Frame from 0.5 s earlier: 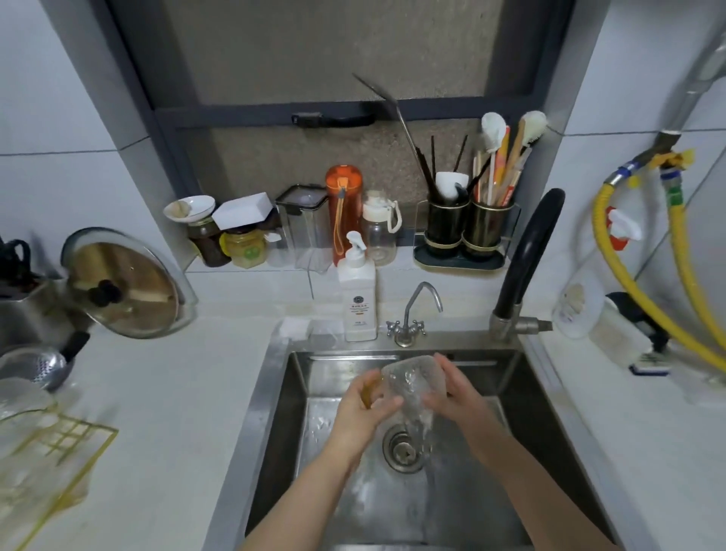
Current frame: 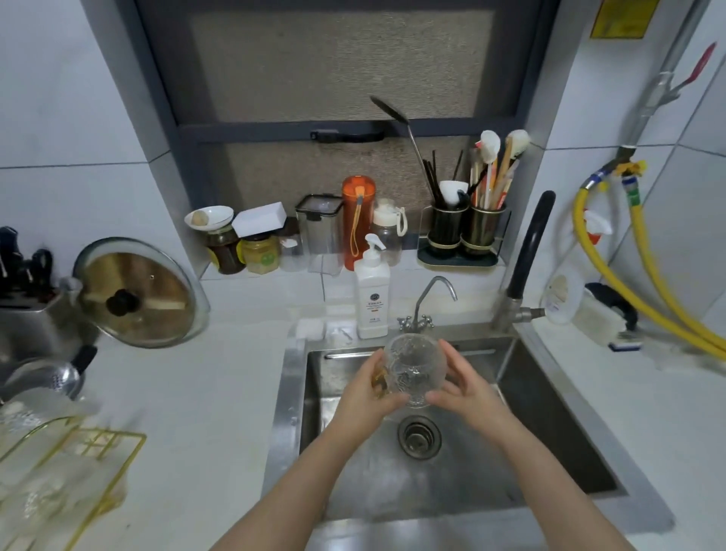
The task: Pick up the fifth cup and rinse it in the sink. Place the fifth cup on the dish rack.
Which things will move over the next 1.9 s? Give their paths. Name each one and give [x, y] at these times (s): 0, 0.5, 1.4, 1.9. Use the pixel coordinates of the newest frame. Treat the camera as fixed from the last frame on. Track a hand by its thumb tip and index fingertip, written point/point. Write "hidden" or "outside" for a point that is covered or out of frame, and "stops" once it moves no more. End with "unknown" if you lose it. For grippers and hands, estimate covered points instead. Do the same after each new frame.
clear glass cup with gold handle: [414, 367] [372, 381] [260, 391] outside
left hand: [408, 396]/[396, 352] [357, 398]/[344, 364] [250, 394]/[235, 393] outside
right hand: [424, 402]/[434, 342] [376, 412]/[393, 362] [277, 396]/[271, 373] [11, 535]/[18, 510]

